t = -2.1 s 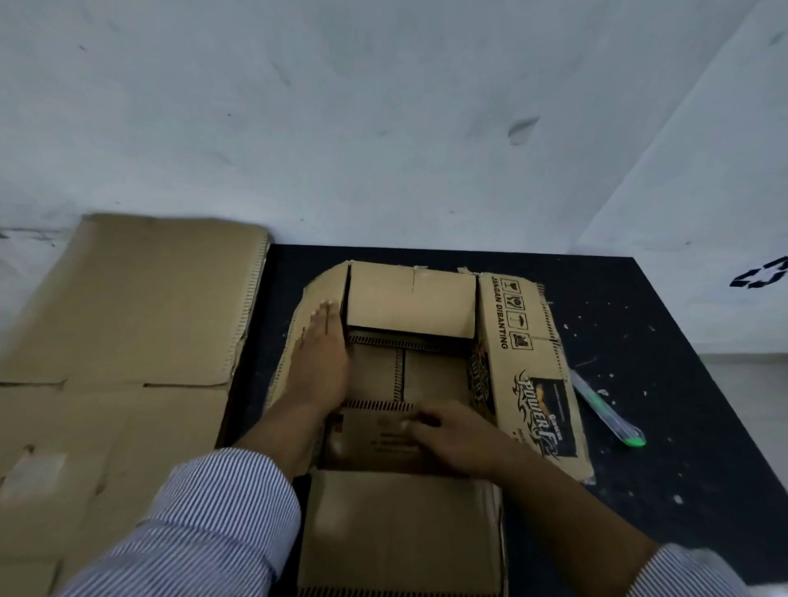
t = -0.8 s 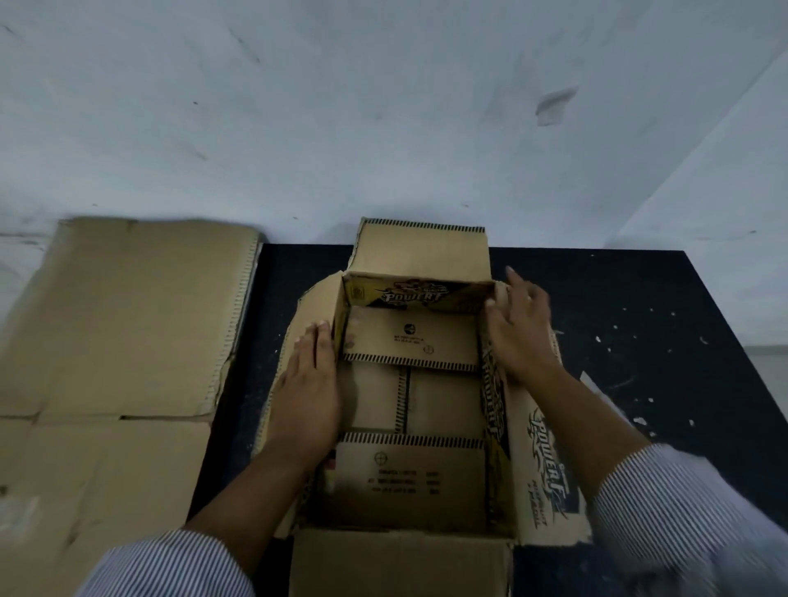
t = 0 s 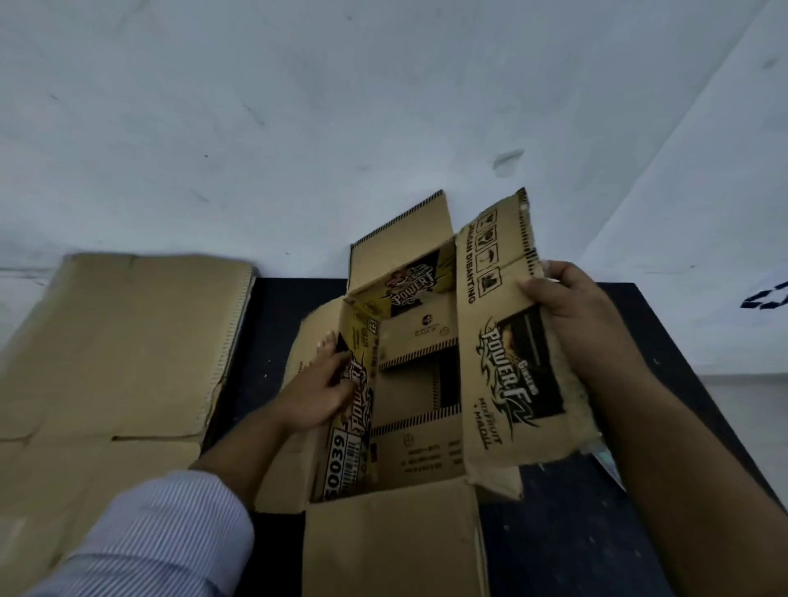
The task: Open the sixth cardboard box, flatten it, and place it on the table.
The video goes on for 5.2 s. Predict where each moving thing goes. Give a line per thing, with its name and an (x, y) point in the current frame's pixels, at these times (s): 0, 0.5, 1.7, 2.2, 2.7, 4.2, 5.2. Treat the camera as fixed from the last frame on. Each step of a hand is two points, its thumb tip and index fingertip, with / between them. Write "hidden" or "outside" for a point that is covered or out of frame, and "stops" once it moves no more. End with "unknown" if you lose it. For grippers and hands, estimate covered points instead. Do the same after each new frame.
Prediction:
brown cardboard box with printed inside: (419, 375) (357, 414) (301, 433) (323, 408) (365, 428) (374, 438) (374, 444)
left hand: (357, 376)/(355, 350) (414, 319)/(391, 262) (251, 285)/(302, 307) (284, 320)/(275, 294) (298, 311)/(304, 329) (365, 506)/(335, 428) (356, 574)/(330, 514)
right hand: (522, 274)/(518, 274) (418, 264)/(388, 281) (308, 386)/(349, 325) (353, 402)/(373, 377) (450, 424)/(442, 414) (414, 479)/(421, 431) (407, 482)/(445, 438)

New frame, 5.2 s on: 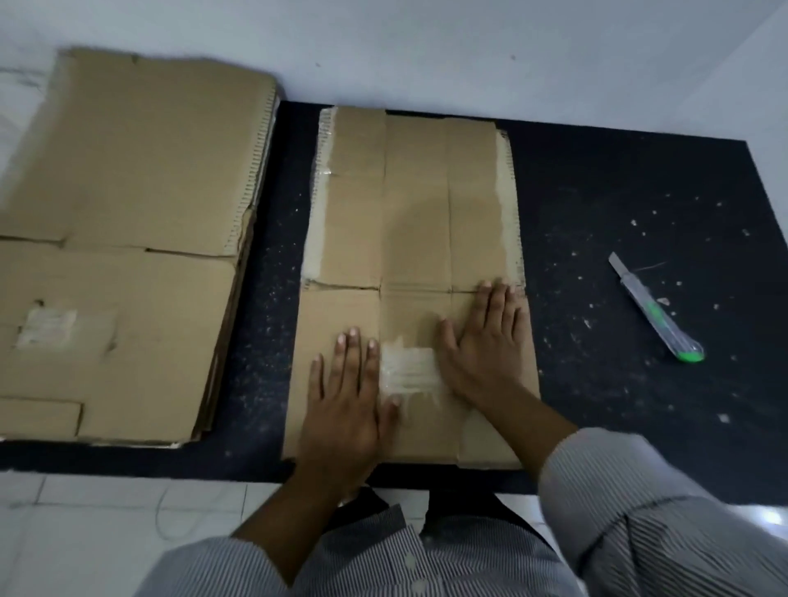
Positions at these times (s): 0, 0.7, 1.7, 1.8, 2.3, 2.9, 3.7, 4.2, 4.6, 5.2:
brown cardboard box with printed inside: (415, 283) (426, 284) (428, 276) (428, 273) (427, 261) (430, 262) (430, 257) (434, 264) (432, 272) (436, 279)
left hand: (391, 392)/(367, 341) (379, 384)/(349, 323) (408, 242)/(377, 196) (411, 200)/(382, 157) (407, 176)/(378, 132) (401, 174)/(367, 137) (403, 176)/(367, 137) (481, 171)/(489, 144) (408, 217)/(394, 179) (387, 276)/(373, 234)
right hand: (446, 321)/(489, 286) (471, 389)/(510, 349) (456, 251)/(485, 214) (458, 251)/(488, 212) (462, 187)/(489, 153) (381, 131)/(378, 114) (477, 185)/(506, 157) (506, 183)/(510, 167) (496, 187)/(507, 164) (490, 299)/(518, 261)

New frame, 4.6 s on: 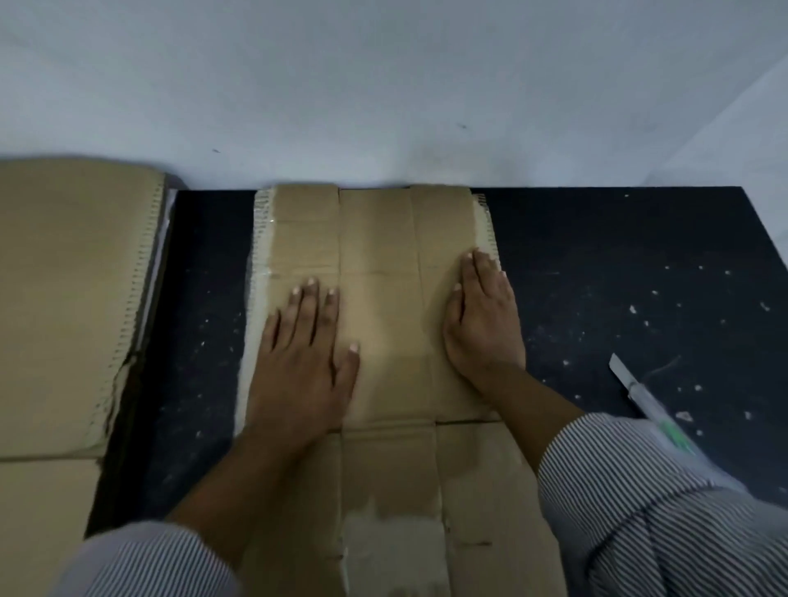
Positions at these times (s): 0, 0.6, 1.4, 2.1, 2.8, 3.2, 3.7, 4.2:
brown cardboard box with printed inside: (388, 412) (391, 434) (368, 558) outside outside outside outside outside
left hand: (348, 345)/(328, 293) (325, 437)/(303, 378) (222, 527)/(212, 524) outside outside outside outside outside
right hand: (460, 286)/(471, 251) (466, 456)/(497, 394) (511, 513)/(517, 520) (408, 476)/(415, 407) outside (23, 487)/(19, 467) (38, 483)/(62, 444) outside/(35, 369)

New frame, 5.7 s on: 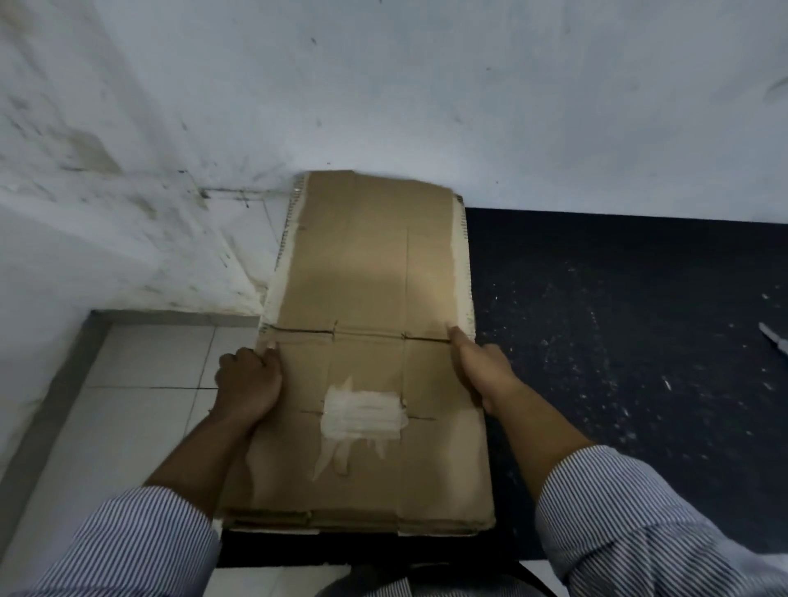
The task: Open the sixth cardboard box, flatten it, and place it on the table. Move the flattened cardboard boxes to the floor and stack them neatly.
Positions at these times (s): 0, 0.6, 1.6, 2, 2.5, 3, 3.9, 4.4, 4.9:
brown cardboard box with printed inside: (369, 338) (363, 354) (370, 357) (369, 361) (414, 349) (643, 397) outside outside outside
stack of flattened cardboard boxes: (367, 351) (363, 362) (369, 362) (369, 367) (416, 358) (683, 423) outside outside outside
left hand: (267, 346)/(250, 363) (265, 327)/(288, 357) (266, 307)/(286, 330) (266, 309)/(269, 331) (305, 288)/(298, 299) (537, 286)/(512, 307) outside outside outside
right hand: (451, 321)/(467, 345) (440, 328)/(452, 333) (453, 293)/(460, 312) (461, 298)/(462, 331) (521, 279)/(514, 315) outside/(769, 395) outside outside outside

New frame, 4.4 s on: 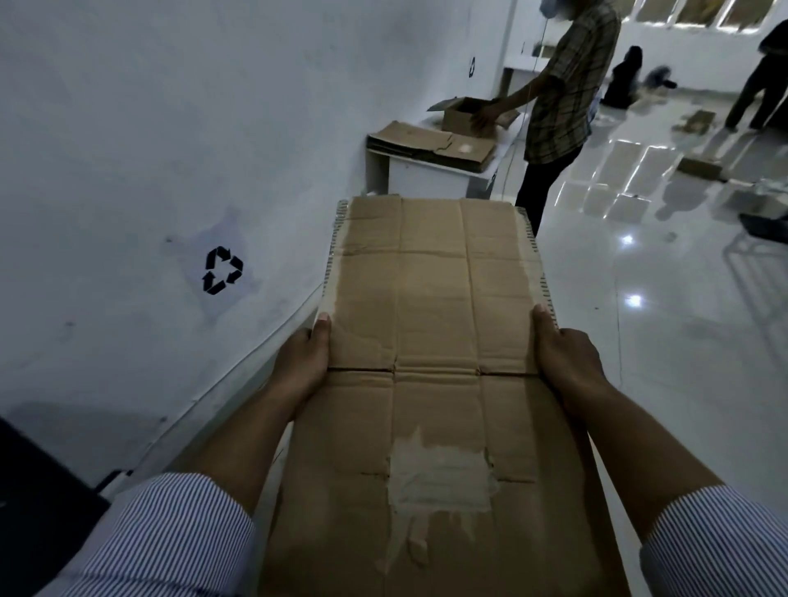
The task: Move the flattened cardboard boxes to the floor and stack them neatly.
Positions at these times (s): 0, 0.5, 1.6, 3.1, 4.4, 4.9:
brown cardboard box with printed inside: (435, 373) (423, 282) (355, 370) (348, 404) (344, 401) (336, 398)
stack of flattened cardboard boxes: (435, 382) (426, 287) (357, 371) (351, 405) (347, 403) (339, 399)
left hand: (319, 311)/(322, 333) (333, 273)/(335, 297) (328, 406)/(330, 420) (414, 440)/(380, 426) (389, 452)/(360, 434) (379, 446)/(351, 428)
right hand: (544, 304)/(540, 340) (457, 210)/(461, 237) (341, 331)/(348, 335) (375, 381)/(382, 378) (400, 419)/(378, 408) (393, 417)/(368, 404)

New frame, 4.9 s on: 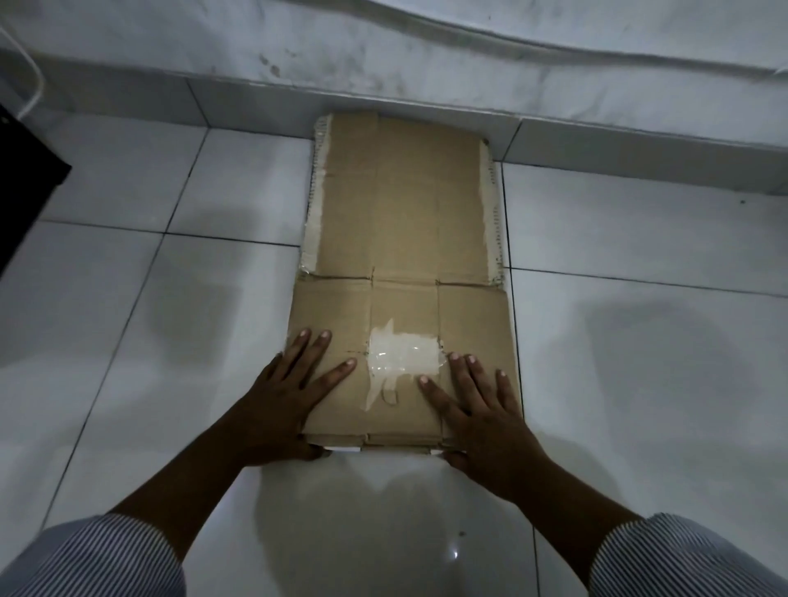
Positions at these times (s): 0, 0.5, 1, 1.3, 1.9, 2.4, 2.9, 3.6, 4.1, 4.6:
left hand: (332, 457)/(347, 357) (336, 458)/(321, 341) (347, 349)/(292, 302) (346, 351)/(284, 307) (329, 339)/(279, 311) (346, 460)/(363, 353) (352, 450)/(359, 356) (353, 462)/(350, 349) (354, 399)/(343, 334) (334, 288)/(312, 271)
right hand: (436, 460)/(431, 374) (435, 453)/(467, 363) (455, 360)/(507, 334) (465, 349)/(495, 345) (496, 350)/(509, 335) (472, 455)/(491, 359) (458, 457)/(493, 358) (452, 461)/(492, 348) (460, 391)/(486, 336) (451, 311)/(480, 278)

